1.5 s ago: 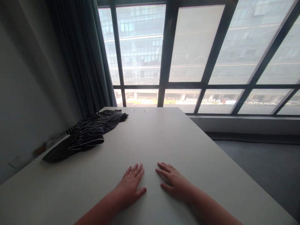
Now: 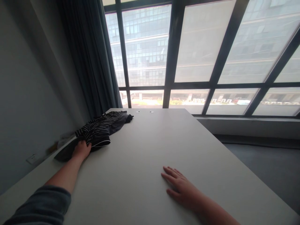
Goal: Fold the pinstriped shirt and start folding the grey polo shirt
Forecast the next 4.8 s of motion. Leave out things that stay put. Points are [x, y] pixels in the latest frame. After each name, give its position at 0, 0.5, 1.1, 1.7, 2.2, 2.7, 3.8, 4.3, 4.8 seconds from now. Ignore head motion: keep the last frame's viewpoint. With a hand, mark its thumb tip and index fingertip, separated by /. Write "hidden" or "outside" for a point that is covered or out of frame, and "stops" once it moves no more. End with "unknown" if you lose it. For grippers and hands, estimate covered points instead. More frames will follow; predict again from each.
black pinstriped shirt: [97, 127] [97, 129] [106, 127] [144, 168] [144, 168] [147, 173] [148, 176] [145, 173] [141, 171]
left hand: [90, 143]/[85, 142] [87, 146]/[85, 145] [118, 141]/[118, 141] [154, 208]/[157, 185] [134, 163]/[137, 163] [155, 193]/[155, 171] [141, 176]/[145, 174] [159, 190]/[163, 189] [153, 211]/[153, 172]
right hand: [169, 192]/[161, 174] [169, 192]/[160, 174] [168, 188]/[159, 177] [168, 191]/[163, 187] [171, 183]/[172, 187] [168, 191]/[162, 172] [182, 170]/[176, 176] [173, 189]/[163, 172] [164, 187]/[157, 178]

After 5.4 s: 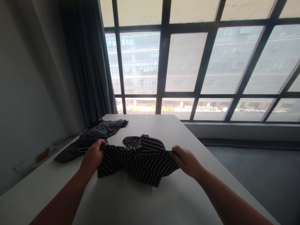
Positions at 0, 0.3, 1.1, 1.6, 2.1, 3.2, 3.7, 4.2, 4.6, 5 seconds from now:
black pinstriped shirt: [138, 160] [144, 141] [149, 132] [150, 155] [149, 168] [155, 167] [154, 170] [154, 172] [151, 171] [152, 178]
left hand: [103, 148]/[107, 145] [94, 120]/[97, 116] [18, 42]/[46, 69] [120, 103]/[121, 104] [128, 148]/[127, 145] [134, 145]/[132, 141] [132, 150]/[130, 145] [131, 167]/[128, 160] [142, 169]/[144, 163] [139, 163]/[142, 162]
right hand: [170, 152]/[173, 156] [187, 127]/[192, 125] unknown

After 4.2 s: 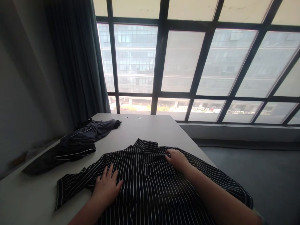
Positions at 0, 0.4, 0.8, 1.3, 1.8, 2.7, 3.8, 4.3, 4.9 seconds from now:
black pinstriped shirt: [148, 184] [145, 183] [145, 195] [150, 206] [149, 212] stops
left hand: [121, 179]/[118, 169] [134, 183]/[136, 174] [130, 176]/[134, 173] [137, 183]/[142, 171] [137, 183]/[135, 187] [128, 185]/[133, 176] [130, 182]/[125, 185] [132, 180]/[131, 172] [138, 185]/[137, 187]
right hand: [166, 156]/[166, 154] [155, 148]/[153, 145] [148, 189]/[151, 191] outside [150, 194]/[149, 180] [157, 191]/[150, 178] [161, 180]/[159, 171] [162, 181]/[164, 180] [163, 179]/[159, 177]

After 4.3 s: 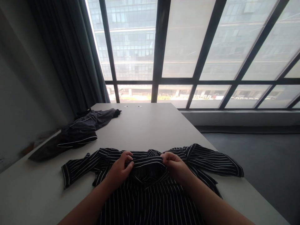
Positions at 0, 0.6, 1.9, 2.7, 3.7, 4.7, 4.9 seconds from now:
left hand: [133, 163]/[132, 156] [138, 167]/[137, 169] [140, 179]/[137, 180] [136, 168]/[135, 166] [127, 166]/[129, 163] [140, 177]/[143, 178] [139, 176]/[141, 176]
right hand: [162, 162]/[164, 162] [163, 161]/[158, 160] [162, 158]/[163, 164] [164, 155]/[164, 159] [163, 161]/[159, 158] [159, 168]/[154, 169] [160, 171]/[156, 173]

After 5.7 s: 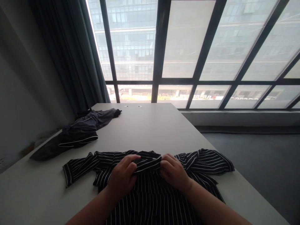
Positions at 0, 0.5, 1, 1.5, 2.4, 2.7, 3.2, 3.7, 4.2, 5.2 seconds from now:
left hand: [133, 171]/[136, 174] [143, 175]/[147, 176] [137, 183]/[146, 179] [135, 168]/[138, 151] [127, 157]/[131, 152] [129, 155]/[127, 161] [126, 153]/[123, 162] [134, 159]/[133, 159] [131, 158]/[133, 163] [144, 171]/[146, 167]
right hand: [162, 164]/[161, 170] [163, 170]/[158, 169] [165, 166]/[163, 169] [172, 162]/[173, 162] [155, 169]/[151, 157] [159, 156]/[159, 150] [156, 161]/[154, 157] [160, 154]/[158, 153] [155, 160]/[154, 156] [153, 169]/[151, 174]

